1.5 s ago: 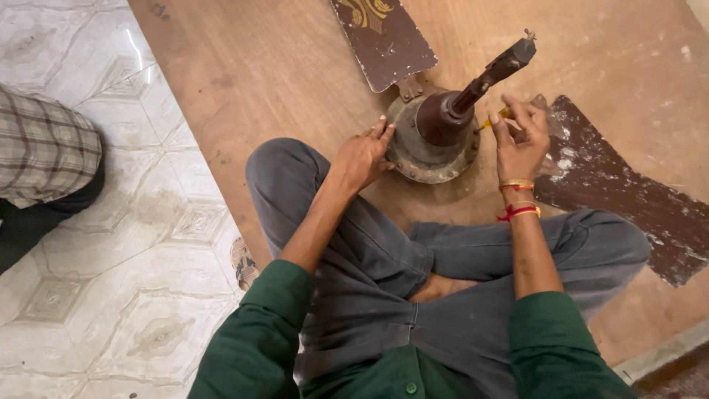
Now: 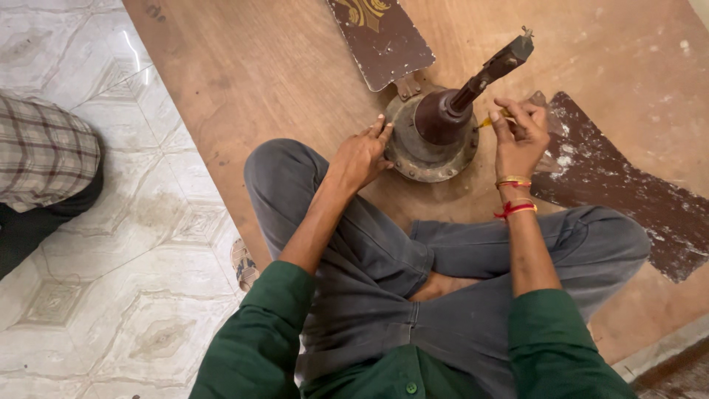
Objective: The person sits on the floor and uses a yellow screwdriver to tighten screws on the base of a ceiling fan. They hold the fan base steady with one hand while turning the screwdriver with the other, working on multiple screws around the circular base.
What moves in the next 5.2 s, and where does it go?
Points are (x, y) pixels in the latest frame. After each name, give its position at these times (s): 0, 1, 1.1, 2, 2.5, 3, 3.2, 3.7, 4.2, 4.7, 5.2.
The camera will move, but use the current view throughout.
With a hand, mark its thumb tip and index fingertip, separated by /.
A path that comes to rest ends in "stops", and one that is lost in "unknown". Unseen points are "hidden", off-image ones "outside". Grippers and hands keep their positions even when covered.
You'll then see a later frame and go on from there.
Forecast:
yellow screwdriver: (494, 117) (495, 115) (495, 115) (493, 117) (507, 140) (502, 137) (502, 137) (498, 133) (499, 148) (488, 149) (487, 150)
right hand: (494, 112)/(501, 97) (499, 116)/(508, 84) (492, 117)/(500, 92) (503, 112)/(511, 88) (517, 138)/(532, 125) (506, 131)/(523, 125) (506, 130)/(523, 125) (498, 131)/(514, 109) (480, 141)/(490, 143) (475, 146)/(481, 133) (477, 144)/(481, 134)

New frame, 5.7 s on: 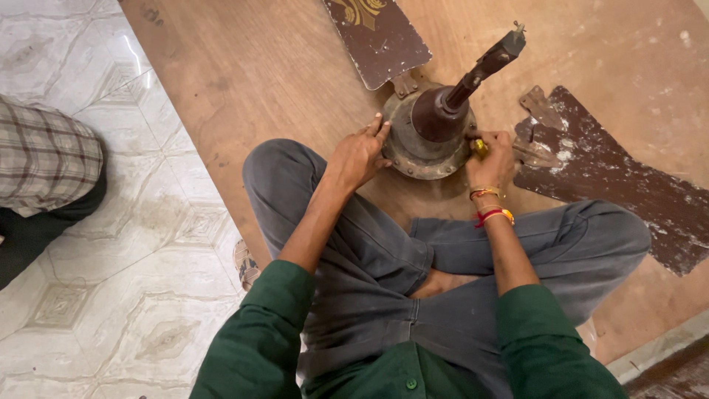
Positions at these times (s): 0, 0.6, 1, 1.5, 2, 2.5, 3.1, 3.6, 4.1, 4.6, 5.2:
yellow screwdriver: (480, 146) (482, 147) (483, 150) (483, 149) (481, 149) (477, 149) (473, 146) (499, 149) (471, 198) (485, 194) (479, 197)
small dark screw: hidden hidden hidden hidden hidden hidden hidden (484, 140) (467, 161) (483, 152) (471, 154)
left hand: (386, 166)/(386, 121) (387, 165)/(385, 120) (386, 165)/(384, 120) (386, 166)/(385, 120) (385, 166)/(384, 121) (385, 166)/(383, 121) (385, 167)/(384, 122) (384, 168)/(383, 124) (395, 154)/(382, 137) (409, 169)/(409, 157) (418, 184)/(426, 182)
right hand: (474, 145)/(473, 135) (473, 142)/(474, 134) (469, 139)/(482, 142) (472, 138)/(482, 141) (468, 137)/(480, 140) (471, 145)/(477, 131) (477, 152)/(473, 135) (483, 139)/(485, 135) (479, 166)/(471, 160) (491, 160)/(483, 152) (481, 165)/(475, 155)

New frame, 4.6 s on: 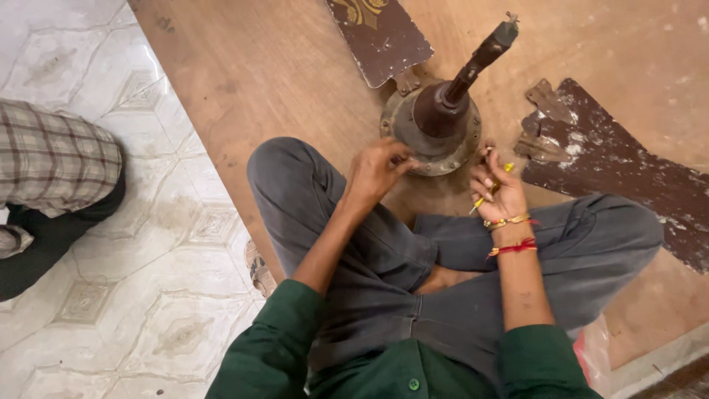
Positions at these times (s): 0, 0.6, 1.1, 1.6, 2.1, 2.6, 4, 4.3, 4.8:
yellow screwdriver: (491, 188) (485, 191) (478, 179) (473, 180) (456, 200) (464, 196) (485, 128) stops
small dark screw: (489, 146) (477, 149) (438, 164) (436, 167) (439, 167) (441, 165) hidden hidden hidden
left hand: (411, 164)/(412, 152) (421, 179)/(430, 177) (427, 161)/(431, 157) (429, 167)/(432, 160) (432, 171)/(434, 161) (435, 170)/(437, 160) (424, 163)/(423, 151) stops
right hand: (496, 154)/(488, 146) (486, 159)/(480, 149) (443, 171)/(446, 162) (442, 174)/(441, 164) (445, 176)/(441, 165) (448, 174)/(443, 164) (474, 122)/(481, 115) (474, 120)/(487, 120) (473, 122)/(485, 123)

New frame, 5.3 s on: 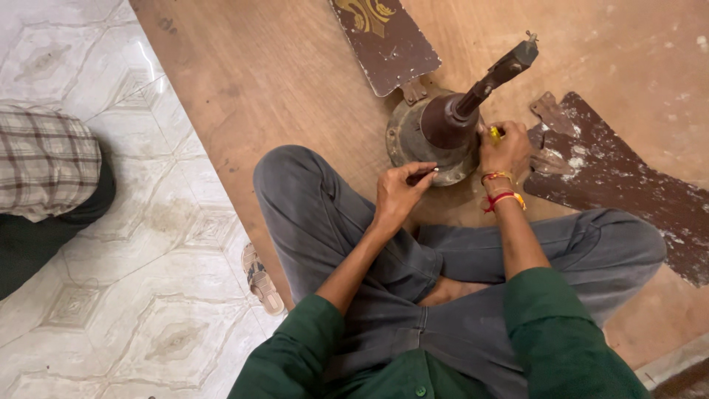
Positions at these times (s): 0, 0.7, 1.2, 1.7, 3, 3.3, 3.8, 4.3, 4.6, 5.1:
yellow screwdriver: (494, 134) (491, 137) (490, 135) (488, 136) (485, 192) (484, 193) (487, 194) (487, 189) (529, 175) (506, 170)
small dark screw: (481, 129) (482, 128) (481, 127) (481, 128) (454, 181) (457, 180) (456, 180) (458, 177) (508, 166) (500, 173)
left hand: (434, 173)/(433, 162) (433, 173)/(433, 162) (434, 173)/(433, 162) (433, 174)/(432, 162) (445, 188)/(449, 180) (447, 187)/(451, 180) (444, 184)/(449, 174) (446, 185)/(447, 173) (443, 176)/(447, 172) (440, 174)/(441, 170)
right hand: (482, 128)/(493, 127) (484, 135)/(487, 123) (486, 135)/(485, 122) (488, 140)/(484, 125) (461, 185)/(457, 180) (462, 186)/(458, 180) (463, 185)/(460, 179) (464, 182)/(463, 177) (506, 169)/(516, 164) (499, 177)/(500, 166)

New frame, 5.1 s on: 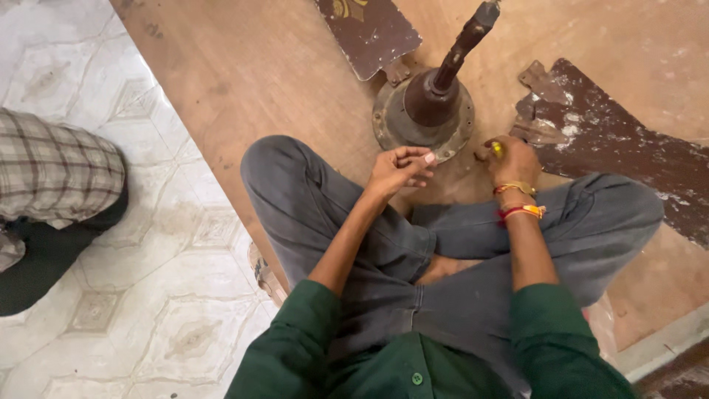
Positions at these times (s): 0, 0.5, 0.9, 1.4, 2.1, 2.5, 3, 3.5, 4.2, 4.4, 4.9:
yellow screwdriver: (497, 149) (548, 158) (544, 157) (520, 173) (519, 177) (529, 176) (528, 190) (527, 208) (528, 171) (523, 171) (521, 171)
brown fan blade with gold motif: (623, 166) (623, 166) (623, 166) (623, 166) (651, 178) (643, 159) (629, 155) (647, 137) (622, 122) (617, 123) (614, 122)
left hand: (427, 156)/(430, 152) (414, 139)/(414, 153) (411, 138)/(412, 146) (406, 136)/(410, 144) (405, 137)/(410, 147) (410, 141)/(408, 145) (500, 155)/(494, 117) (506, 124)/(512, 119) (457, 161)/(454, 157) (414, 162)/(417, 157) (401, 146)/(378, 125)
right hand: (490, 157)/(491, 145) (555, 128)/(552, 130) (555, 125)/(549, 132) (558, 141)/(547, 150) (550, 143)/(541, 150) (578, 131)/(567, 135) (567, 131)/(553, 140) (549, 164)/(530, 178) (536, 138)/(534, 158) (531, 139)/(529, 155) (529, 140)/(526, 153)

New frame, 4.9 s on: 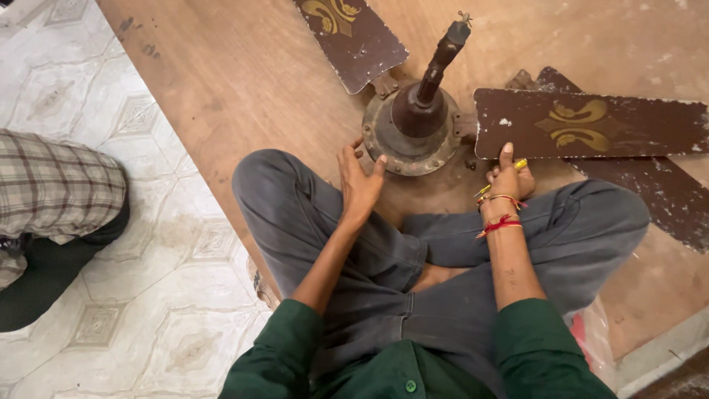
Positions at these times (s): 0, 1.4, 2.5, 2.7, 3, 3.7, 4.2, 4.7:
yellow screwdriver: (504, 176) (423, 177) (415, 186) (418, 186) (412, 185) (397, 170) stops
small dark screw: (473, 166) hidden (436, 184) (436, 185) (433, 186) (463, 139) (460, 131) hidden
left hand: (383, 159)/(359, 139) (422, 190)/(420, 172) (428, 192)/(433, 173) (430, 194)/(435, 179) (426, 192)/(426, 181) (417, 175)/(418, 170) stops
right hand: (509, 145)/(508, 159) (474, 174)/(470, 155) (447, 189)/(446, 178) (446, 190)/(444, 182) (444, 186)/(436, 181) (466, 143)/(471, 133) (463, 134)/(463, 126) (471, 141)/(454, 125)

